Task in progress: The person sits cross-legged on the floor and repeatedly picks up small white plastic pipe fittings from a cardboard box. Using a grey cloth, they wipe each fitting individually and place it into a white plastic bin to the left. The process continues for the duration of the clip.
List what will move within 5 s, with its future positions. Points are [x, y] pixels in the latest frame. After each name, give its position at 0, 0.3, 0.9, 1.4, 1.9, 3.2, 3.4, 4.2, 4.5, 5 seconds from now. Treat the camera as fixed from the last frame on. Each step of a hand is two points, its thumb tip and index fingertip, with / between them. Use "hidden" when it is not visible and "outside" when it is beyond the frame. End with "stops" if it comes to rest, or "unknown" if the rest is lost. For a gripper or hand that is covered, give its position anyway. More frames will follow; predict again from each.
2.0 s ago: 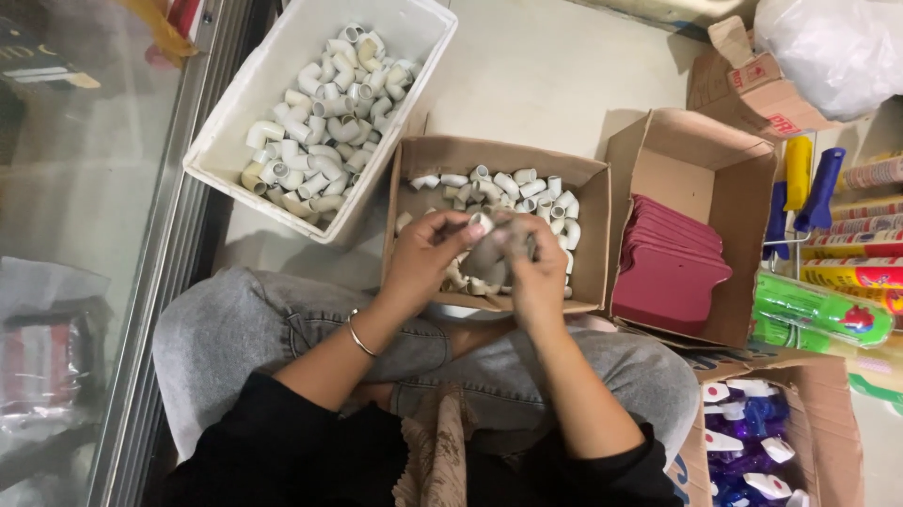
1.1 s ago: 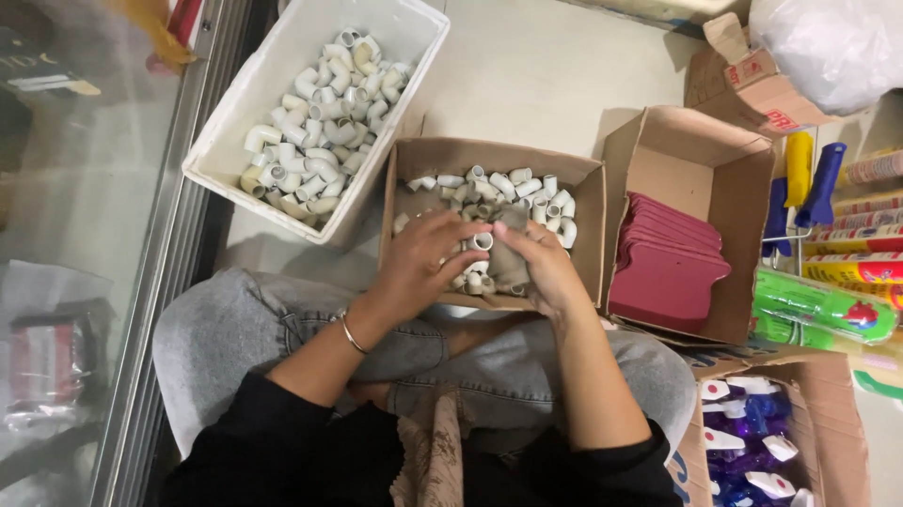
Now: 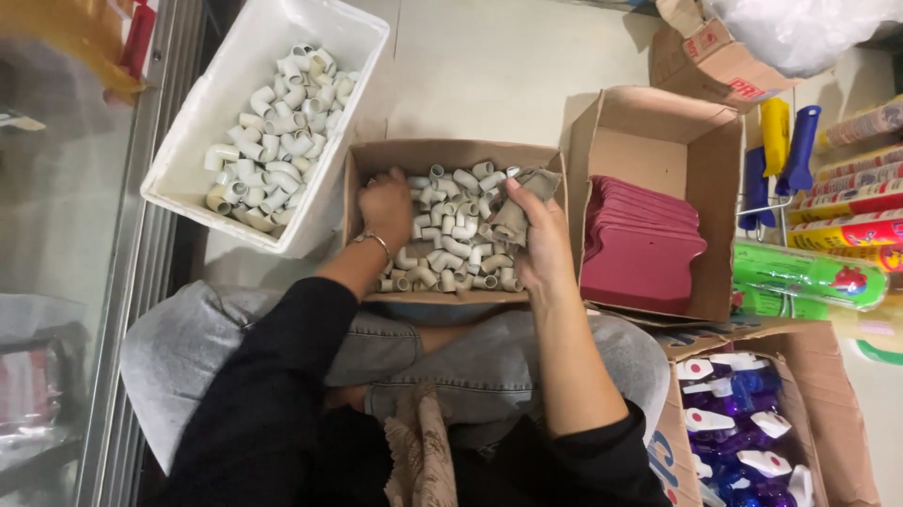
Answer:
grey cloth: [519, 208] [493, 201] [476, 243] [459, 237] [477, 228] [499, 214] [490, 219] [451, 237] [465, 238] [465, 233]
white elbow pipe fitting: [418, 201] [435, 210] [436, 217] [436, 209] [449, 213] hidden hidden hidden hidden hidden
white elbow pipe fitting: [370, 227] [370, 227] [370, 227] [370, 227] [370, 227] hidden hidden [424, 221] [427, 210] [434, 211]
left hand: [395, 189]/[393, 188] [438, 220]/[423, 208] [433, 219]/[430, 202] [436, 216]/[439, 209] [448, 236]/[437, 204] [405, 212]/[413, 211] [393, 237]/[390, 233] [424, 222]/[424, 226] [448, 229]/[435, 213] [438, 223]/[432, 199]
right hand: [509, 182]/[510, 185] [476, 206]/[479, 180] [451, 221]/[446, 207] [445, 237]/[450, 210] [464, 218]/[477, 219] [485, 200]/[497, 190] [480, 208]/[492, 193] [440, 230]/[435, 208] [460, 233]/[453, 197] [447, 212]/[449, 203]

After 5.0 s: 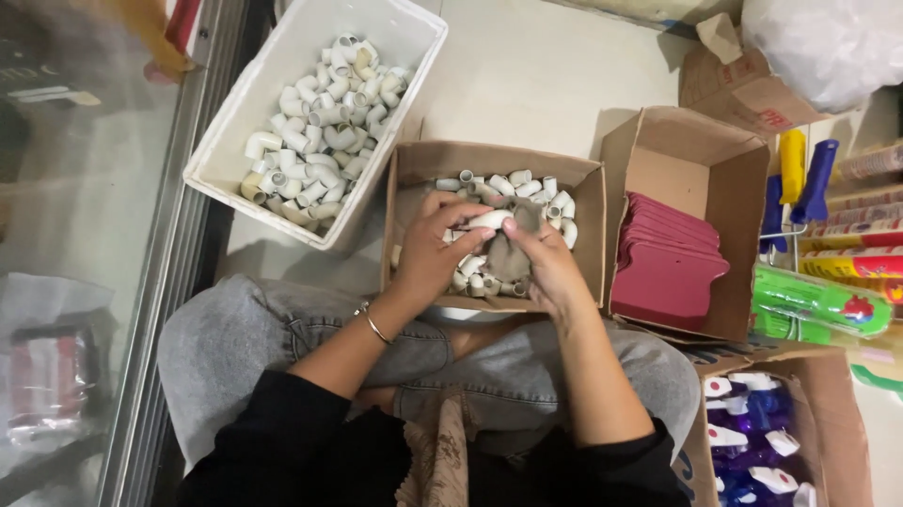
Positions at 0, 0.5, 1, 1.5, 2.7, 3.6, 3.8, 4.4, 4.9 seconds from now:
grey cloth: [514, 242] [509, 248] [516, 249] [553, 231] [480, 248] [513, 237] [502, 235] [496, 227] [520, 247]
white elbow pipe fitting: [491, 220] [484, 209] [492, 233] hidden [351, 35] stops
white elbow pipe fitting: hidden hidden [432, 224] [432, 224] [464, 221] [492, 209] [477, 213] [475, 241] [493, 244]
left hand: [491, 231]/[484, 206] [476, 219]/[479, 212] [496, 246]/[490, 206] [392, 101]/[381, 63] [466, 219]/[452, 217] [488, 214]/[471, 200] [487, 213]/[491, 217] [472, 207]/[488, 255] [509, 268]/[483, 246]
right hand: [499, 220]/[498, 210] [491, 245]/[492, 227] [502, 229]/[502, 218] [536, 209]/[541, 203] [456, 241]/[475, 238] [496, 224]/[504, 216] [487, 239]/[497, 217] [492, 235]/[482, 205] [502, 229]/[497, 232]

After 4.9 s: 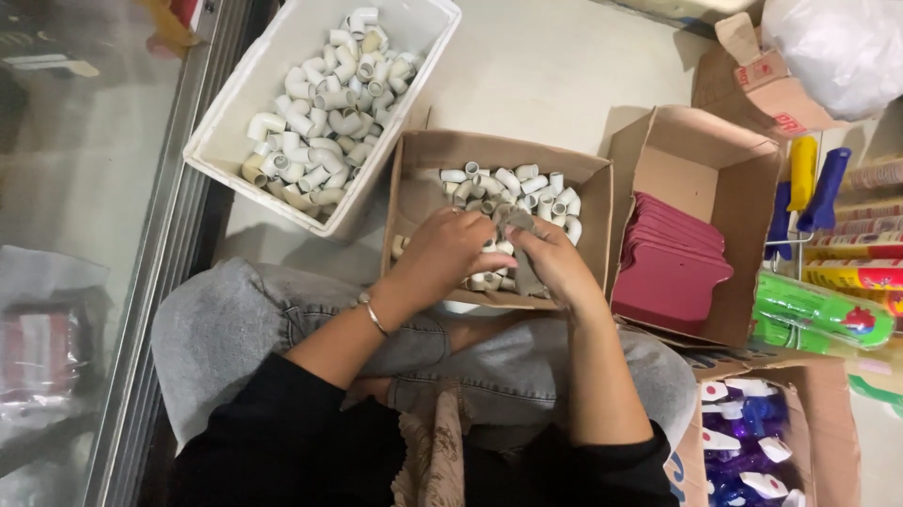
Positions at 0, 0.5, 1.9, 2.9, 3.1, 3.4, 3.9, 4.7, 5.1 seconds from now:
grey cloth: [523, 246] [546, 234] [499, 221] [534, 232] [494, 248] [518, 232] [534, 238] [526, 241] [527, 240]
white elbow pipe fitting: hidden hidden [476, 203] [505, 203] [490, 199] [495, 209] [501, 212] hidden hidden
left hand: [512, 267]/[486, 244] [447, 196]/[443, 194] [478, 215]/[481, 216] [488, 217]/[490, 214] [475, 210]/[483, 203] [494, 219]/[498, 212] [497, 223]/[478, 192] [406, 138]/[385, 113] [437, 257]/[429, 254]
right hand: [506, 228]/[501, 230] [539, 207]/[535, 210] [502, 233]/[481, 195] [513, 215]/[536, 201] [475, 241]/[477, 222] [510, 231]/[511, 200] [505, 220]/[516, 201] [508, 208]/[505, 210] [509, 211]/[509, 211]

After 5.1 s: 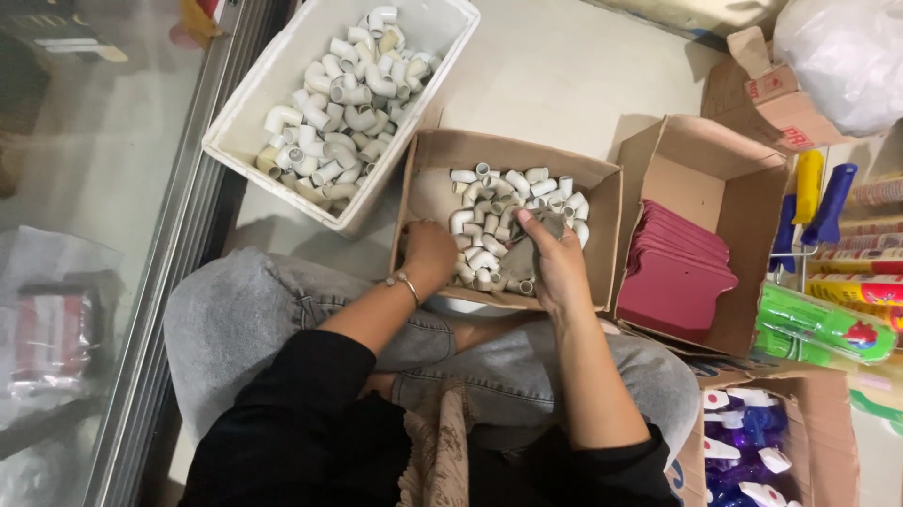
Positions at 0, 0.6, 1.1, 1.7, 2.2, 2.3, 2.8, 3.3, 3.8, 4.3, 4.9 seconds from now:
grey cloth: [538, 239] [502, 223] [534, 252] [508, 240] [534, 233] [552, 216] [535, 231] [559, 227] [563, 219] [550, 219] [536, 214]
cream elbow pipe fitting: hidden [480, 215] [516, 226] [487, 202] [507, 232] [518, 226] [508, 222] hidden hidden hidden hidden
yellowed elbow pipe fitting: hidden hidden hidden hidden hidden [410, 242] [410, 242] [410, 242] hidden hidden [485, 207]
left hand: [444, 254]/[437, 251] [498, 234]/[486, 217] [508, 225]/[515, 214] [476, 183]/[479, 182] [510, 223]/[516, 210] [516, 223]/[521, 208] [507, 234]/[518, 203] [438, 66]/[432, 28] [425, 244]/[421, 243] [441, 217]/[441, 220] [492, 218]/[478, 211]
right hand: [521, 210]/[521, 210] [498, 225]/[488, 199] [531, 204]/[500, 224] [493, 237]/[498, 224] [526, 216]/[513, 200] [543, 206]/[532, 190] [519, 214]/[517, 202] [559, 197]/[546, 195] [569, 194]/[565, 191] [552, 196]/[552, 192] [532, 199]/[534, 186]

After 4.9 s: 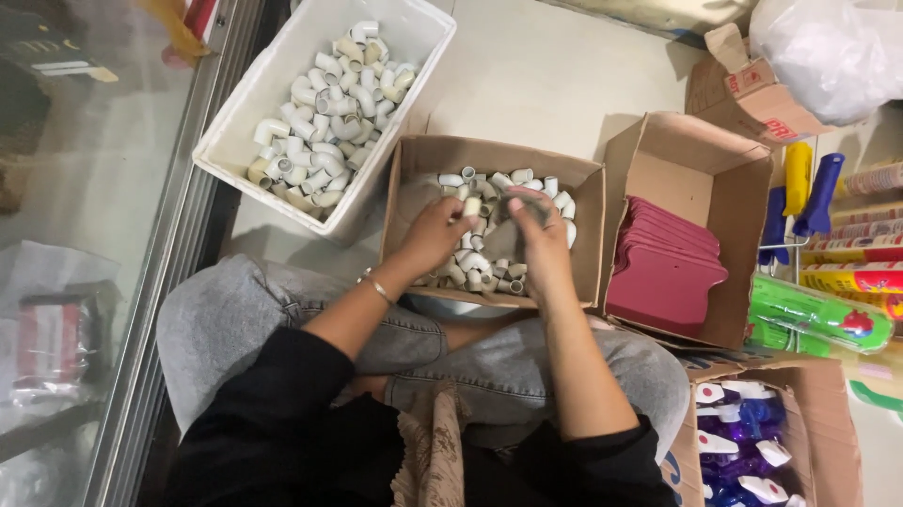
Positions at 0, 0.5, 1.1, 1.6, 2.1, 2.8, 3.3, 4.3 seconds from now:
grey cloth: [519, 214] [478, 223] [484, 229] [488, 235] [515, 221] [500, 233] [497, 234] [566, 208]
yellowed elbow pipe fitting: [470, 208] [471, 203] [473, 194] [468, 197] [481, 206] [481, 194] hidden hidden
left hand: [478, 219]/[466, 214] [466, 204]/[481, 204] [470, 197]/[471, 190] [458, 189]/[461, 185] [495, 216]/[485, 208] [489, 209]/[484, 204] [490, 220]/[485, 212] [467, 177]/[449, 182]
right hand: [514, 199]/[516, 187] [483, 223]/[468, 193] [476, 222]/[491, 190] [473, 228]/[483, 210] [514, 206]/[508, 187] [484, 225]/[499, 207] [490, 224]/[490, 198] [542, 204]/[556, 201]

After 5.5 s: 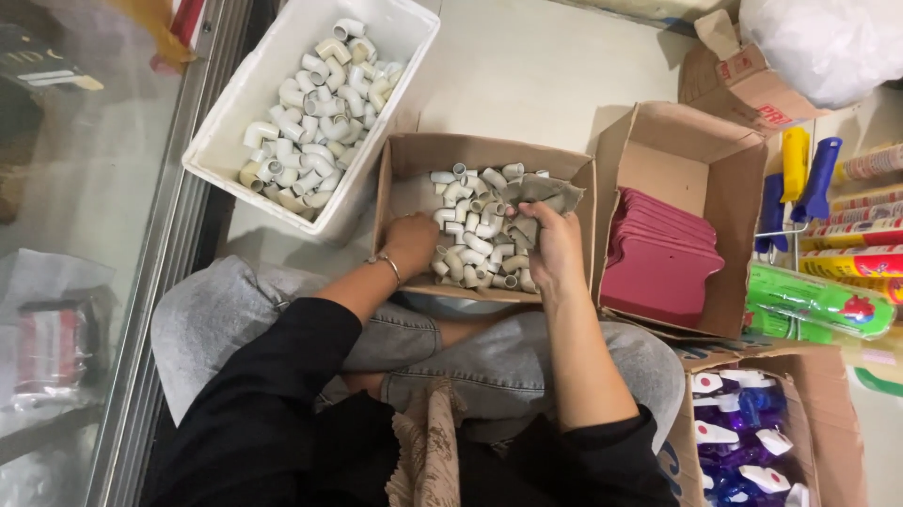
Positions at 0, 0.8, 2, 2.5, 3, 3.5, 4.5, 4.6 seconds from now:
grey cloth: [539, 200] [506, 219] [490, 235] [504, 225] [510, 209] [526, 205] [590, 194] [597, 195]
cream elbow pipe fitting: hidden [482, 215] [475, 194] [478, 210] hidden hidden hidden hidden
left hand: [426, 238]/[423, 239] [471, 202]/[485, 206] [471, 204]/[466, 181] [478, 221]/[463, 186] [346, 122]/[286, 81] [433, 173]/[435, 107] [520, 148]/[508, 143] [507, 187]/[498, 164]
right hand: [519, 202]/[527, 193] [506, 189]/[503, 183] [477, 217]/[484, 217] [476, 228]/[489, 200] [500, 210]/[498, 189] [502, 194]/[515, 181] [568, 175]/[584, 167] [574, 179]/[591, 170]

